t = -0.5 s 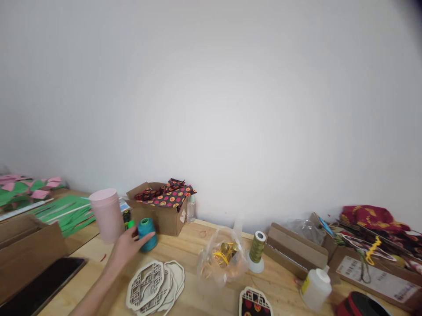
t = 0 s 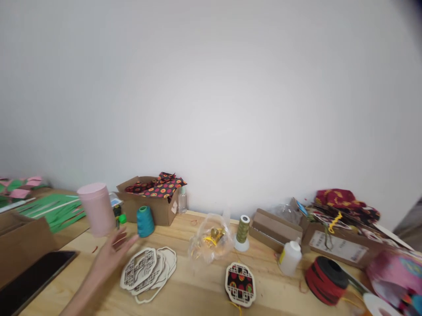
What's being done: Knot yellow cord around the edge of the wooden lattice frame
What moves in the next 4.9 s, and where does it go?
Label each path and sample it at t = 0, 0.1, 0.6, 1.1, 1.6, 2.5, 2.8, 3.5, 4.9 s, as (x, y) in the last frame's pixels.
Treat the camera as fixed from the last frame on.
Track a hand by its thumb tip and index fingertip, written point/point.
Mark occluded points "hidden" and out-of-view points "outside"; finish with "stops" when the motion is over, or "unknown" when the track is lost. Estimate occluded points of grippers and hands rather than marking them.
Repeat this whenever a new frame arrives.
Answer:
yellow cord: (239, 310) (239, 310) (239, 310) (246, 312) outside (245, 309) (243, 307) (243, 311) (253, 315)
left hand: (136, 234)/(127, 228) (128, 245)/(122, 238) (229, 313)/(230, 282) (244, 314)/(236, 313) outside (244, 308)/outside (242, 310)/(247, 311) (242, 312)/outside (252, 307)/outside

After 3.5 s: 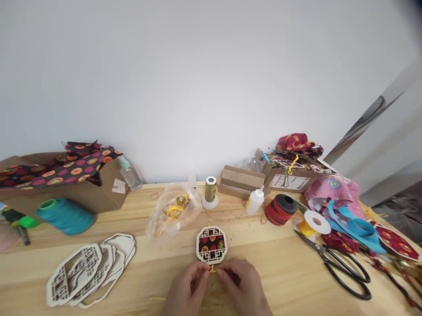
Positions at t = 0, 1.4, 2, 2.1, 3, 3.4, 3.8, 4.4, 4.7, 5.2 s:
yellow cord: (212, 270) (221, 275) (220, 285) (222, 290) (217, 265) (215, 265) (216, 264) (217, 262) (219, 260) (219, 257)
left hand: (211, 270)/(216, 271) (220, 266)/(222, 275) (219, 278)/(222, 268) (219, 279)/(223, 267) (221, 272)/(227, 267) (219, 268)/(224, 262) (218, 266)/(223, 261) (212, 262)/(216, 266) (216, 264)/(219, 254) (218, 265)/(222, 263)
right hand: (219, 270)/(215, 275) (220, 264)/(218, 284) (217, 270)/(213, 276) (221, 267)/(214, 276) (221, 259)/(226, 275) (219, 260)/(213, 267) (221, 259)/(219, 270) (226, 258)/(218, 263) (226, 258)/(220, 265) (228, 253)/(219, 254)

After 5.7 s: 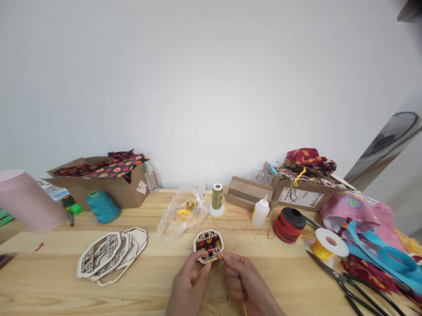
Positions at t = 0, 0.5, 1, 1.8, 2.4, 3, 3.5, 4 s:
yellow cord: (216, 257) (219, 256) (207, 267) (208, 265) (212, 268) (218, 282) (219, 287) (221, 276)
left hand: (213, 263)/(212, 257) (215, 264)/(216, 261) (211, 269)/(218, 272) (209, 264)/(211, 261) (216, 273)/(212, 264) (219, 283)/(217, 279) (216, 287)/(215, 292) (221, 273)/(222, 280)
right hand: (227, 254)/(219, 258) (229, 254)/(220, 257) (209, 271)/(204, 261) (216, 271)/(208, 270) (213, 269)/(211, 276) unknown

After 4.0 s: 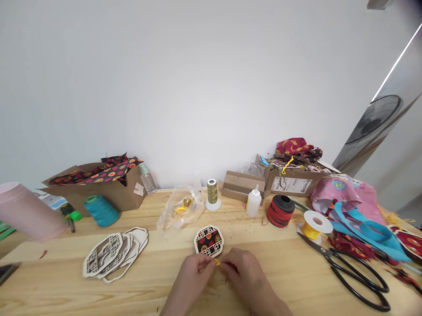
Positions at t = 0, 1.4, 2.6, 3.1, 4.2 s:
wooden lattice frame with patterned fabric: (208, 241) (207, 234) stops
yellow cord: (218, 262) (212, 253) (213, 245) (213, 241) (216, 242)
left hand: (217, 260)/(220, 266) (214, 253)/(216, 252) (212, 242)/(216, 248) (212, 242)/(217, 244) (217, 242)/(217, 252)
right hand: (224, 263)/(219, 271) (214, 248)/(221, 251) (221, 241)/(217, 246) (223, 238)/(220, 243) (223, 231)/(219, 233)

